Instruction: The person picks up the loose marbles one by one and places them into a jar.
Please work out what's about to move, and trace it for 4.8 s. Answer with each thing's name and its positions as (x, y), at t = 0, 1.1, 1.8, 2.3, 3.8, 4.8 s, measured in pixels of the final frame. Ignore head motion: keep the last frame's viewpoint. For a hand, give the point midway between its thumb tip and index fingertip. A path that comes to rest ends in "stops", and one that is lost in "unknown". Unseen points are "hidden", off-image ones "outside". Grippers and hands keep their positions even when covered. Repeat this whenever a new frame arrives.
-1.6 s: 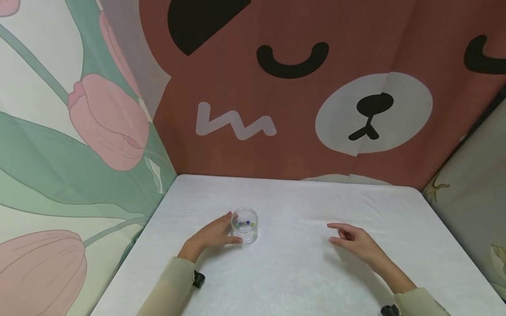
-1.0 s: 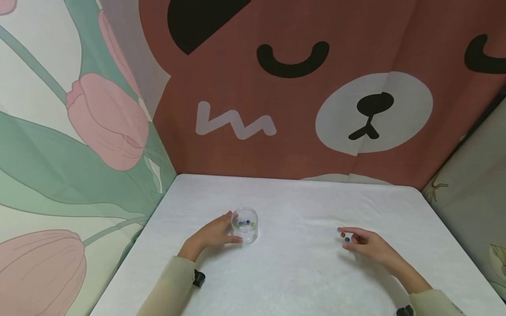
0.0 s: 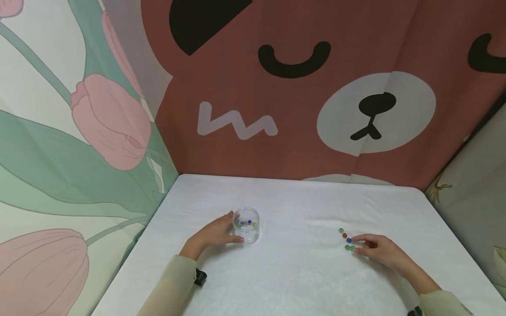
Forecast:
green glass marble: (352, 248) (352, 248) (348, 242) (342, 237) (314, 233) (295, 229)
right hand: (356, 246) (354, 249) (350, 243) (343, 240) (317, 235) (297, 232)

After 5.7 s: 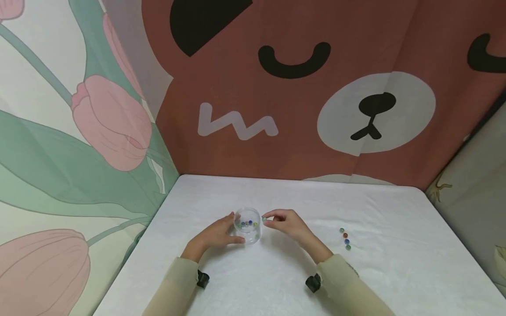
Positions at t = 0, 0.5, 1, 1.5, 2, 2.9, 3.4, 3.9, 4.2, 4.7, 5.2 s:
green glass marble: (263, 219) (249, 219) (246, 223) (243, 226) stops
right hand: (265, 221) (252, 221) (251, 218) (257, 218) (273, 219) (306, 226) (328, 230) (342, 233) (348, 236) (350, 245) (350, 248)

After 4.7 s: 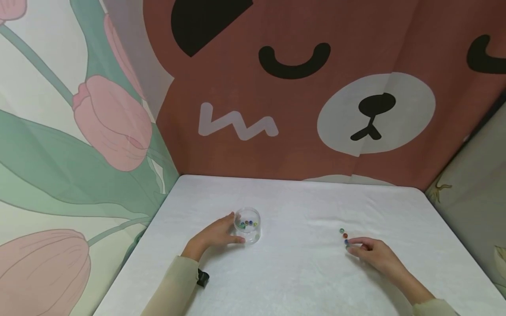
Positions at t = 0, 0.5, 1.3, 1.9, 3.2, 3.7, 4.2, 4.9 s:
pale green glass marble: (348, 247) (348, 246) (345, 243) (333, 237) (298, 227) (285, 224) (268, 220) (253, 217)
right hand: (350, 246) (350, 248) (346, 246) (335, 240) (300, 231) (286, 227) (269, 223) (254, 219)

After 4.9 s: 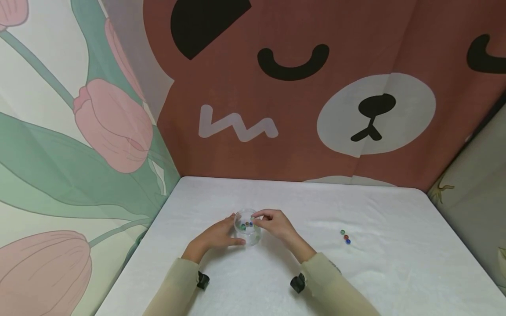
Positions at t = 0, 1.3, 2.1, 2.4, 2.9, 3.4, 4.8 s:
right hand: (254, 220) (258, 217) (284, 221) (296, 223) (313, 227) (328, 231) (353, 243)

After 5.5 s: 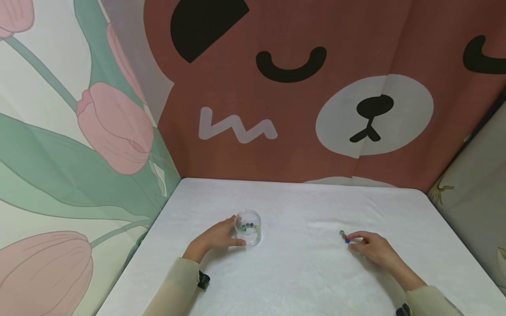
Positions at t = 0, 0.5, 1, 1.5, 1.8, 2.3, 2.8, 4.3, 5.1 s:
blue glass marble: (348, 241) (347, 241) (345, 239) (334, 236) (325, 236) (313, 234) (300, 230) (255, 218) (246, 229)
right hand: (351, 243) (350, 243) (347, 240) (336, 237) (327, 236) (316, 235) (302, 231) (258, 220) (252, 219)

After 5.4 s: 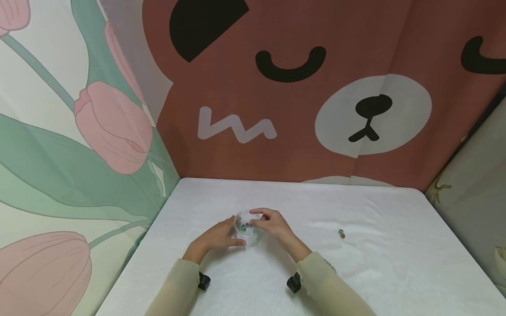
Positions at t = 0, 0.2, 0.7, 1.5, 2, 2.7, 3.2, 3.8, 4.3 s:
right hand: (252, 218) (252, 218) (259, 218) (281, 221) (295, 223) (316, 227) (332, 229) (338, 234) (343, 235)

